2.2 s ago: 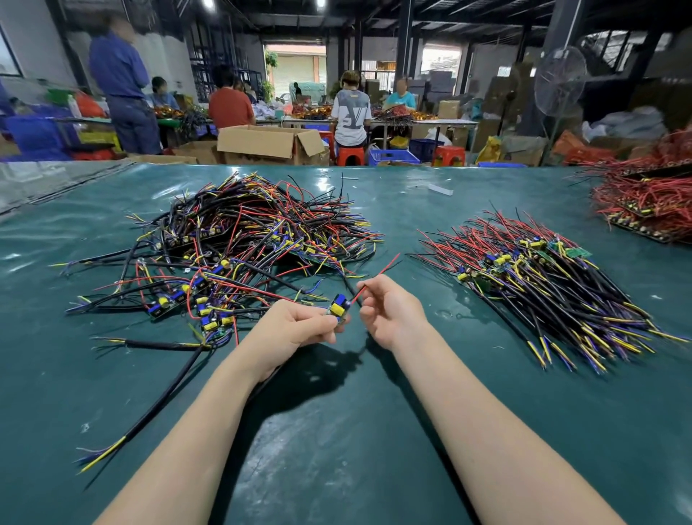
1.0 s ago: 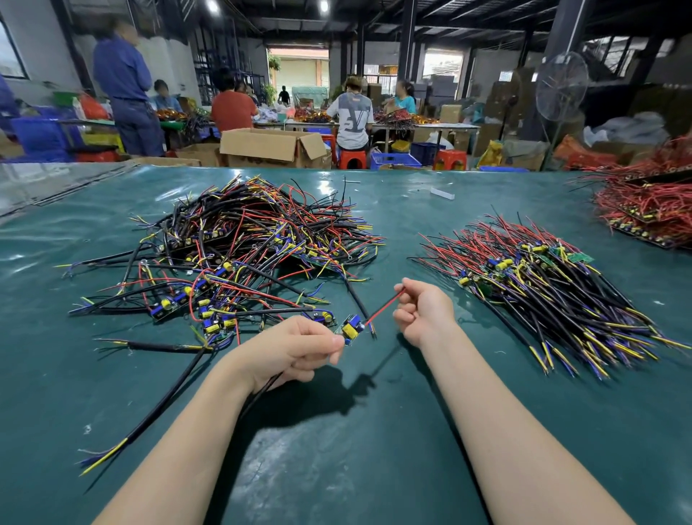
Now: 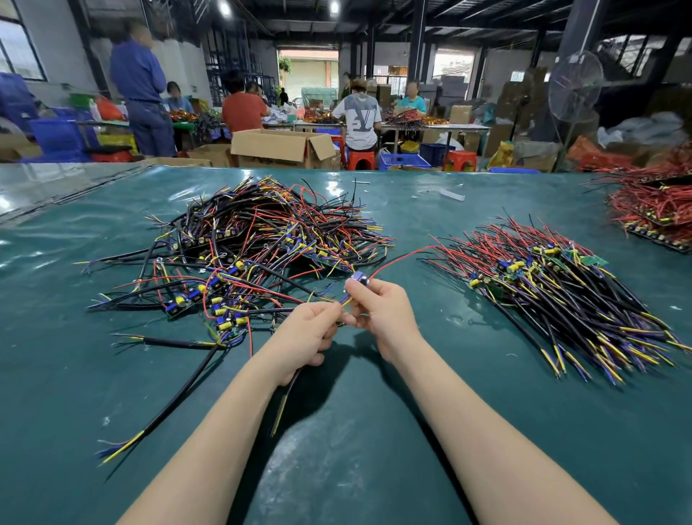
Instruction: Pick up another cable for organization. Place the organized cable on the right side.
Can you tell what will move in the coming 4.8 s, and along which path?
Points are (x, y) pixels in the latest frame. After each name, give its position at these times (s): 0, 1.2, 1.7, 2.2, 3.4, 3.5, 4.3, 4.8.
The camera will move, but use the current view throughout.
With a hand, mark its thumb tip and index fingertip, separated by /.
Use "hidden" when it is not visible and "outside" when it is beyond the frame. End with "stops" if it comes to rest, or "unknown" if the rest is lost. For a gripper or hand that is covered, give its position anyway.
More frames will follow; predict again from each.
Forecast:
wired cable with blue-yellow circuit module: (356, 283) (348, 282) (352, 287) (378, 274) (421, 275) (416, 272) (329, 308) (314, 309)
left hand: (340, 304)/(352, 323) (336, 293)/(345, 311) (343, 300)/(344, 325) (355, 313)/(361, 335) (405, 366)/(410, 383) (411, 373)/(418, 393) (323, 288)/(335, 292) (305, 282)/(306, 291)
right hand: (343, 282)/(351, 296) (342, 280)/(346, 286) (337, 292)/(342, 298) (368, 270)/(370, 276) (406, 270)/(413, 274) (401, 270)/(408, 274) (335, 315)/(325, 320) (318, 314)/(323, 304)

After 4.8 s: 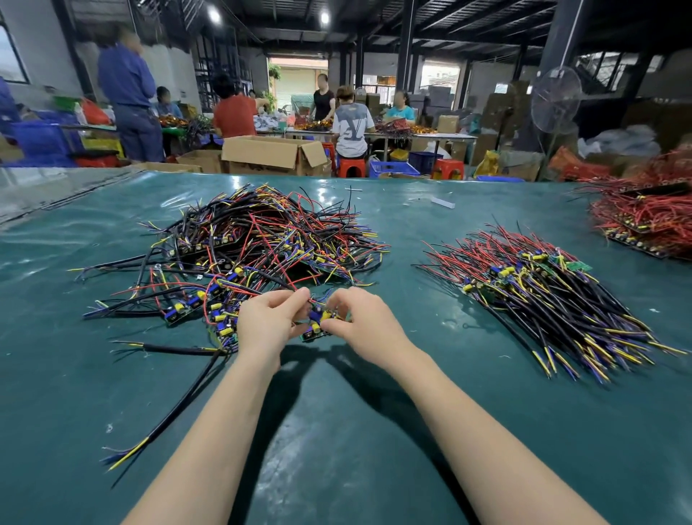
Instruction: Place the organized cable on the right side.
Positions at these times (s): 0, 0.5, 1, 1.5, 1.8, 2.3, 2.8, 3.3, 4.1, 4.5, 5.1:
wired cable with blue-yellow circuit module: (318, 314) (313, 307) (347, 304) (512, 239) (510, 264) stops
wired cable with blue-yellow circuit module: (332, 324) (332, 324) (332, 324) (332, 324) (332, 324) (344, 309) (340, 304) (353, 303) (371, 292) (331, 305) (337, 315)
wired cable with blue-yellow circuit module: (311, 333) (311, 333) (311, 333) (311, 333) (314, 327) (320, 309) (314, 305) (327, 304) (319, 332) hidden hidden
left hand: (305, 288)/(307, 297) (278, 277)/(276, 282) (225, 268)/(230, 273) (223, 275)/(244, 284) (310, 315)/(318, 305) (306, 315)/(307, 304) (327, 300)/(329, 299) (338, 305)/(326, 293) (319, 304)/(301, 304) (323, 292)/(338, 298) (335, 302)/(333, 304)
right hand: (318, 319)/(323, 310) (307, 313)/(311, 304) (344, 312)/(349, 308) (521, 244)/(522, 234) (422, 265)/(422, 254) (341, 312)/(341, 305) (342, 308)/(338, 301) (347, 302)/(346, 302) (368, 292)/(380, 288) (335, 319)/(341, 311) (345, 304)/(344, 299)

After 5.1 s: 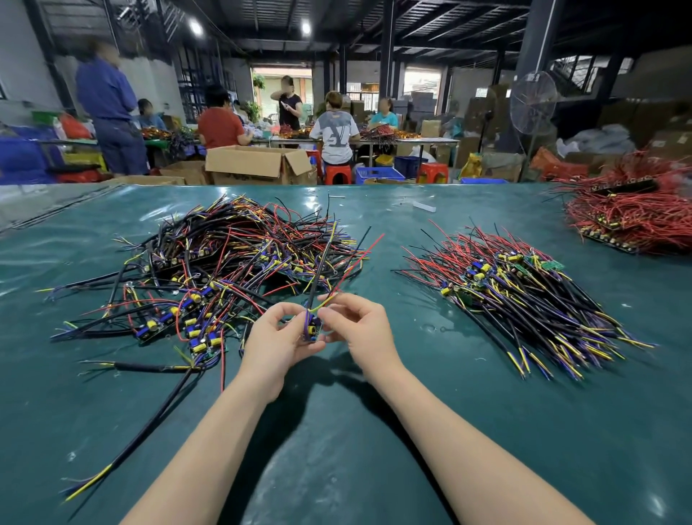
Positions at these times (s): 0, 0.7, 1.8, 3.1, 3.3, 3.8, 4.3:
wired cable with blue-yellow circuit module: (311, 326) (320, 326) (315, 342) (322, 363) (319, 363) (327, 351) (317, 325)
left hand: (311, 312)/(307, 315) (329, 326)/(321, 322) (326, 326)/(333, 332) (341, 352)/(345, 362) (339, 354)/(341, 361) (335, 338)/(354, 328) (324, 327)/(314, 301)
right hand: (320, 313)/(318, 309) (330, 314)/(326, 311) (321, 320)/(325, 317) (361, 301)/(367, 294) (373, 294)/(378, 292) (410, 276)/(397, 283) (321, 316)/(322, 315)

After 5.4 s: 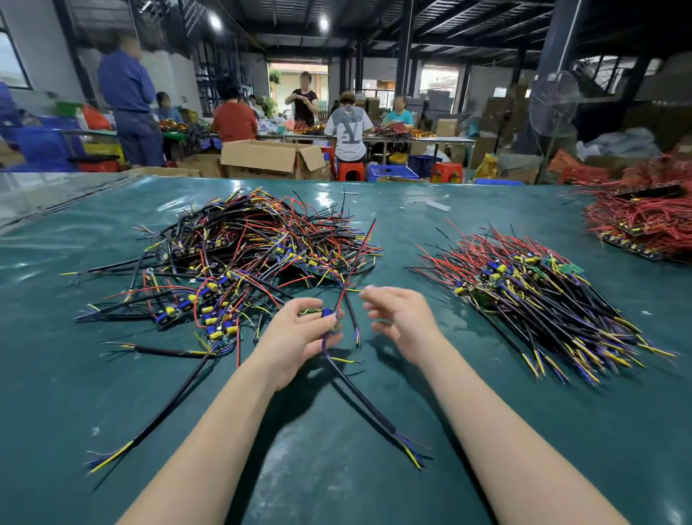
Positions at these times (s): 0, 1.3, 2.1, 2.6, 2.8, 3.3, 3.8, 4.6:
wired cable with blue-yellow circuit module: (328, 317) (298, 311) (302, 292) (297, 299) (296, 298) (308, 315) (347, 300) (353, 284)
left hand: (335, 317)/(328, 304) (303, 300)/(302, 302) (307, 282)/(309, 279) (323, 298)/(309, 284) (323, 303)/(308, 277) (331, 331)/(319, 303) (336, 318)/(341, 324) (344, 311)/(348, 313)
right hand: (358, 293)/(360, 299) (323, 314)/(329, 319) (324, 305)/(331, 311) (319, 314)/(331, 316) (325, 310)/(328, 317) (314, 300)/(317, 306) (346, 292)/(354, 291) (345, 291)/(351, 275)

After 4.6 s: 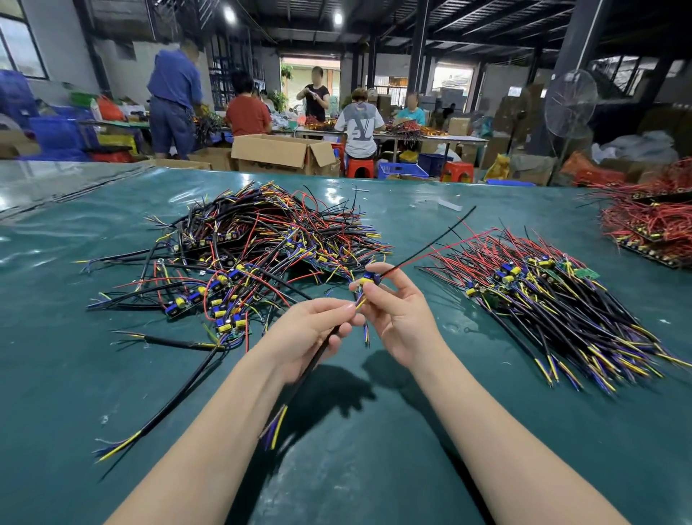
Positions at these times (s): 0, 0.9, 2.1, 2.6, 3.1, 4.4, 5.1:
wired cable with blue-yellow circuit module: (365, 281) (359, 292) (354, 285) (362, 285) (373, 285) (437, 290) (452, 283)
left hand: (356, 308)/(359, 310) (339, 304)/(348, 312) (337, 297)/(347, 312) (349, 304)/(357, 325) (355, 306)/(362, 323) (410, 341)/(401, 373) (412, 363)/(424, 378)
right hand: (357, 288)/(364, 272) (351, 306)/(349, 286) (347, 287)/(347, 297) (345, 294)/(347, 305) (353, 294)/(348, 305) (429, 283)/(423, 291) (441, 282)/(435, 290)

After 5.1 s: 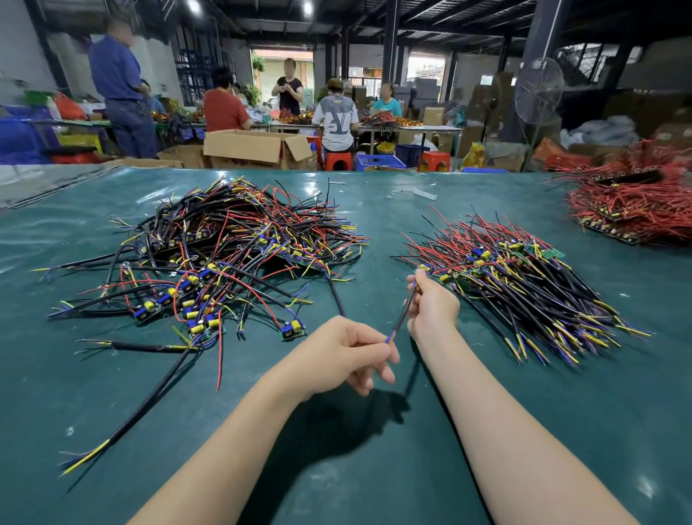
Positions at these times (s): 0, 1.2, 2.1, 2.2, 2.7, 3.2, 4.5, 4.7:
wired cable with blue-yellow circuit module: (423, 271) (394, 247) (287, 314) (288, 312) (303, 313) (328, 280) (195, 287) (186, 287)
left hand: (386, 351)/(397, 365) (341, 347)/(338, 379) (268, 284)/(272, 296) (253, 280)/(255, 288) (200, 273)/(205, 280) (217, 265)/(257, 277) (201, 270)/(197, 279) (195, 266)/(189, 280)
right hand: (414, 270)/(409, 279) (391, 253)/(388, 266) (302, 317)/(310, 332) (305, 314)/(313, 330) (320, 314)/(331, 329) (339, 291)/(343, 305) (340, 291)/(354, 310) (339, 308)/(347, 322)

